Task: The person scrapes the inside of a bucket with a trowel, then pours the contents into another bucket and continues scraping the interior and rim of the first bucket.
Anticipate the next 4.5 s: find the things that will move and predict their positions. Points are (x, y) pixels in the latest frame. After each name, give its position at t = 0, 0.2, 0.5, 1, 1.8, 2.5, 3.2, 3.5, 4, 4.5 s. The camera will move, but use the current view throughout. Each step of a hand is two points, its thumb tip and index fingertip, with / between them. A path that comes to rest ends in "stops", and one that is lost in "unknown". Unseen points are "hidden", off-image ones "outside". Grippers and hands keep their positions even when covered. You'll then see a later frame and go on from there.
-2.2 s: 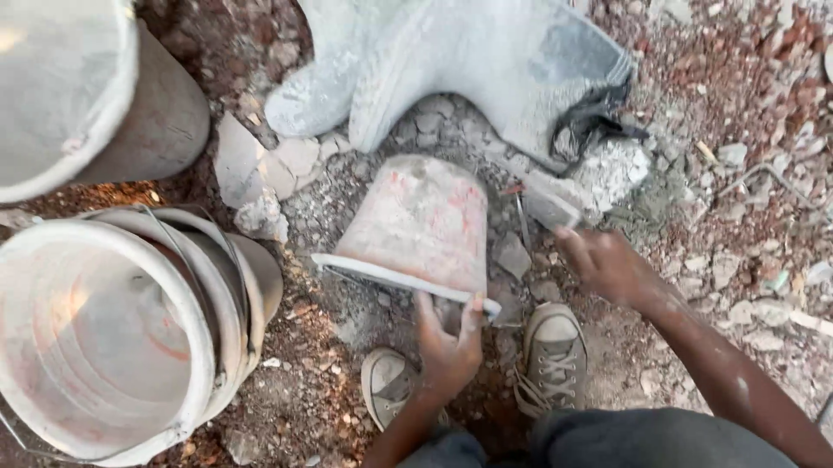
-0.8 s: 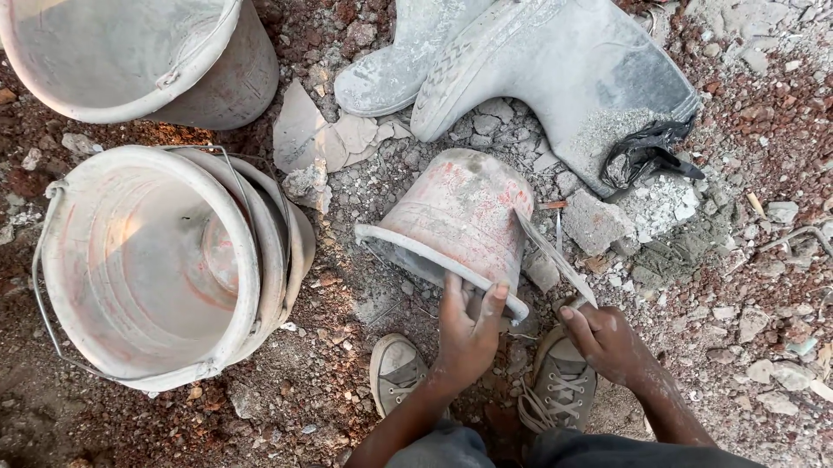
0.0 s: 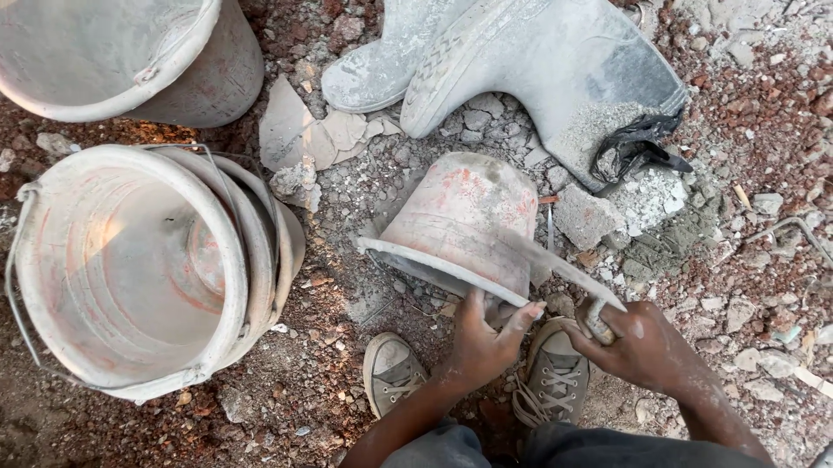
small cement-stained red bucket: (458, 230) (463, 226) (458, 228) (472, 230) (476, 228) (461, 231) (445, 224) (430, 226) (435, 234) (453, 240)
metal trowel: (560, 269) (530, 307) (592, 215) (578, 226) (531, 287) (578, 205) (534, 209) (536, 208) (528, 219) (562, 215)
left hand: (532, 309)/(511, 281) (528, 317)/(507, 282) (532, 319)/(516, 297) (550, 324)/(527, 293) (557, 326)/(543, 305) (528, 320)/(513, 287) (461, 289)/(443, 271) (452, 295)/(438, 280) (475, 320)/(467, 306) (505, 332)/(499, 326)
right hand: (568, 339)/(581, 329) (566, 355)/(577, 353) (599, 262)/(614, 277) (606, 278)/(622, 284) (593, 349)/(602, 346) (580, 289)/(589, 303) (529, 282)/(538, 274) (535, 271)/(538, 268) (531, 284)/(540, 289) (556, 285)/(564, 294)

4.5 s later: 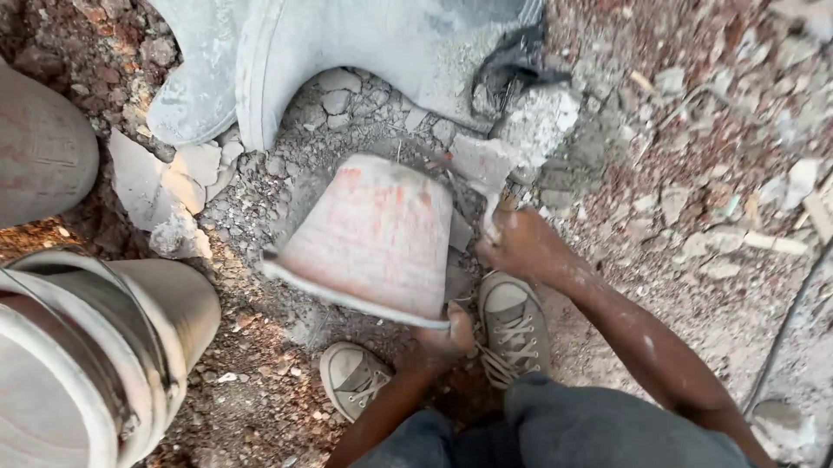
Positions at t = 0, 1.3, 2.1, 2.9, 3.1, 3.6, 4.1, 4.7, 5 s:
small cement-stained red bucket: (374, 241) (387, 243) (356, 240) (374, 241) (376, 245) (372, 236) (379, 240) (386, 241) (387, 238)
metal trowel: (462, 175) (470, 175) (410, 286) (441, 208) (435, 197) (460, 204) (445, 187) (465, 171) (466, 181)
left hand: (457, 309)/(451, 305) (490, 310)/(474, 296) (422, 307)/(416, 292) (453, 303)/(448, 305) (452, 305)/(439, 300) (442, 301)/(424, 287) (467, 298)/(466, 319) (481, 295)/(477, 305) (485, 288)/(477, 279)
right hand: (481, 249)/(494, 253) (489, 228)/(504, 222) (471, 273)/(480, 278) (483, 235)/(508, 239) (482, 241)/(507, 244) (482, 243)/(491, 239) (486, 238)/(507, 236) (480, 223)/(506, 220) (484, 224)/(498, 211)

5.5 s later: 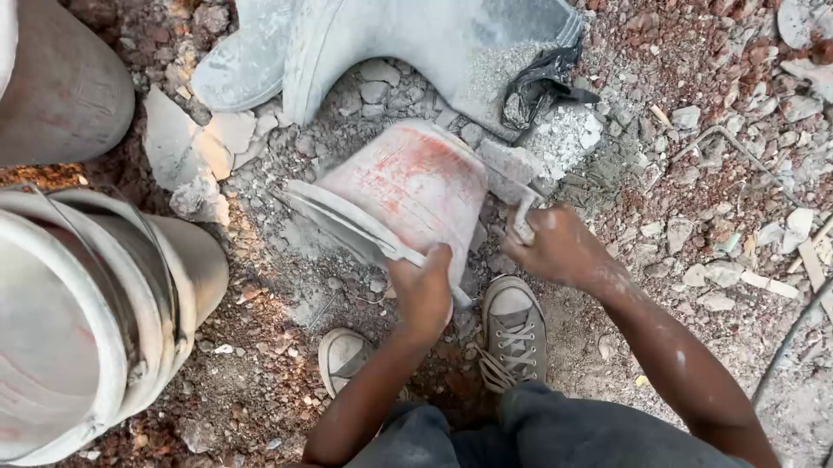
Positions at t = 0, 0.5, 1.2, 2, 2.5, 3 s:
small cement-stained red bucket: (397, 202) (392, 190) (403, 185) (399, 165) (400, 180) (406, 176)
metal trowel: (504, 182) (486, 150) (486, 132) (496, 142) (486, 108) (494, 113)
left hand: (441, 244)/(422, 226) (458, 254)/(442, 238) (471, 253)/(451, 235) (455, 232)/(437, 209) (459, 245)/(455, 229) (466, 252)/(450, 234)
right hand: (507, 240)/(521, 235) (502, 211)/(516, 206) (497, 212)/(515, 204) (490, 204)/(502, 198) (503, 204)/(517, 204) (513, 200)/(521, 198)

